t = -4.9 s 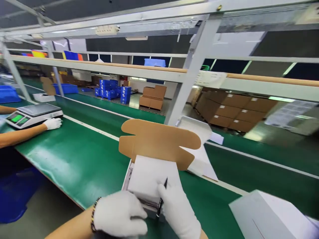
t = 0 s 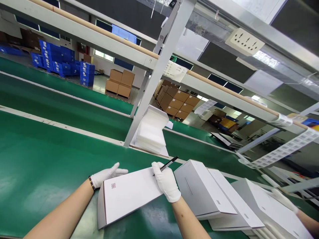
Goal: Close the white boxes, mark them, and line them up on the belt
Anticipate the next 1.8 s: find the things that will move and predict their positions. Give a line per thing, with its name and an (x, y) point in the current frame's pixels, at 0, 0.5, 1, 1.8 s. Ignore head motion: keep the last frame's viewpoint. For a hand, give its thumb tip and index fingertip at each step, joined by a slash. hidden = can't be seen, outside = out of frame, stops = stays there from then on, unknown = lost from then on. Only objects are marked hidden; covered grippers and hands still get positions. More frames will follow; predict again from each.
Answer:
white cardboard box: (131, 196) (164, 194) (215, 192) (215, 192)
black pen: (167, 165) (205, 202) (150, 191) (161, 149)
right hand: (153, 162)/(156, 174) (182, 179)/(172, 178) (151, 178)/(153, 177) (159, 146)/(159, 141)

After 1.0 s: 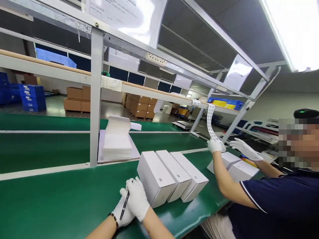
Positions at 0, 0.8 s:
black pen: (125, 204) (129, 155)
right hand: (124, 190)/(125, 188) (126, 154)/(126, 149)

